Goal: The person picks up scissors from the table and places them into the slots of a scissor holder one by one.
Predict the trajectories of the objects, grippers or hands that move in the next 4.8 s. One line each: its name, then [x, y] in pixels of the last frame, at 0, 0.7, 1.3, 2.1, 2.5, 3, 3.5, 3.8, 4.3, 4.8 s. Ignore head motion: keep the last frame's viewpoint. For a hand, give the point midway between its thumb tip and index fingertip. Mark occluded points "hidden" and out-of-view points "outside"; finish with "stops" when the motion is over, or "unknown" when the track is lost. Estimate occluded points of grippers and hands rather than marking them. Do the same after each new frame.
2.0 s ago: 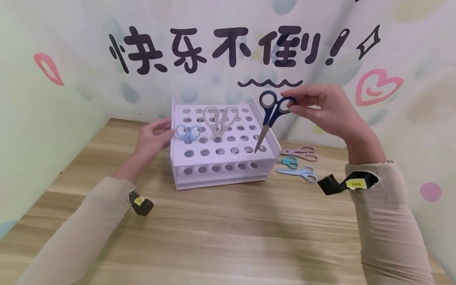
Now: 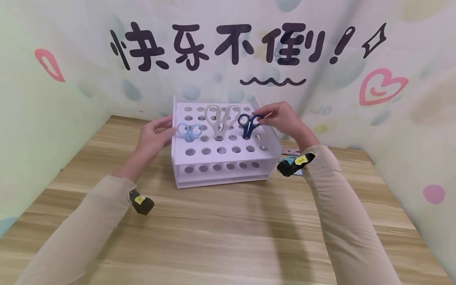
right hand: [256, 118] [254, 115] [277, 122] [310, 165] [315, 172] [314, 175] [312, 176] [312, 177] [314, 177] [320, 174]

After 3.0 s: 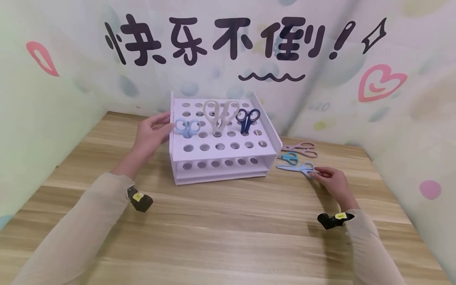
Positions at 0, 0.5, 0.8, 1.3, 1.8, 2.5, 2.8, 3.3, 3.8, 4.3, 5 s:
light blue scissors: [299, 169] [298, 169] [299, 169] [300, 168] [304, 167] [305, 162] [303, 160] [298, 156] [293, 152] [282, 143] [257, 131]
right hand: [312, 171] [311, 173] [310, 174] [312, 174] [318, 171] [322, 161] [320, 157] [314, 149] [310, 143] [298, 133] [271, 118]

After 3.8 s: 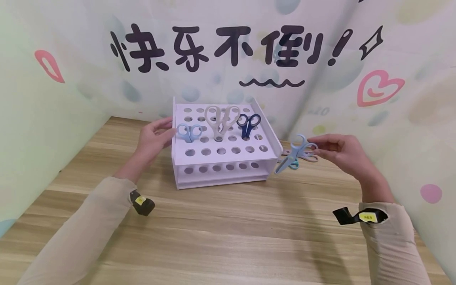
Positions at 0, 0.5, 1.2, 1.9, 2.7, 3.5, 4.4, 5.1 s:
light blue scissors: [293, 155] [282, 147] [258, 135] [215, 130] [195, 132] [191, 148] stops
right hand: [310, 147] [298, 137] [271, 122] [228, 115] [204, 117] [198, 140] [196, 143] [217, 135]

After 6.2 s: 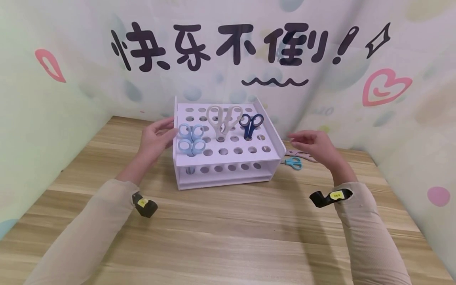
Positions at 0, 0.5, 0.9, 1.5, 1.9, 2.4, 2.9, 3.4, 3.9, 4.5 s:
teal scissors: [289, 162] [289, 162] [289, 162] [289, 162] [289, 162] [289, 161] [291, 161] [293, 160] [293, 153] [292, 150]
right hand: [289, 141] [297, 153] [301, 161] [298, 162] [299, 164] [296, 165] [297, 166] [301, 163] [303, 152] [300, 147]

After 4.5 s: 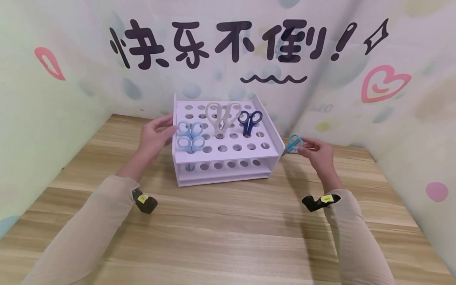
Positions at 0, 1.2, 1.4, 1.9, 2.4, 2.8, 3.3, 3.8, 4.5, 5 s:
teal scissors: [291, 146] [291, 142] [289, 143] [275, 139] [248, 130] [229, 123] [223, 136] [222, 146] stops
right hand: [299, 144] [300, 135] [299, 135] [283, 129] [256, 119] [239, 113] [231, 128] [228, 139] [229, 140] [239, 137]

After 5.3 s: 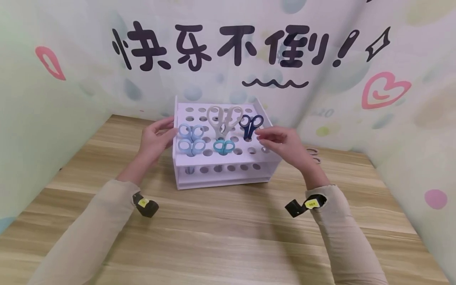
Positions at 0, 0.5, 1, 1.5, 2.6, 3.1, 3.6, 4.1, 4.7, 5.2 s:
pink scissors: [311, 154] [311, 154] [311, 154] [311, 154] [311, 154] [299, 147] [302, 148] [308, 145] [329, 131] [318, 127]
right hand: [257, 138] [289, 139] [303, 148] [311, 154] [313, 159] [312, 160] [313, 162] [319, 161] [325, 148] [319, 133]

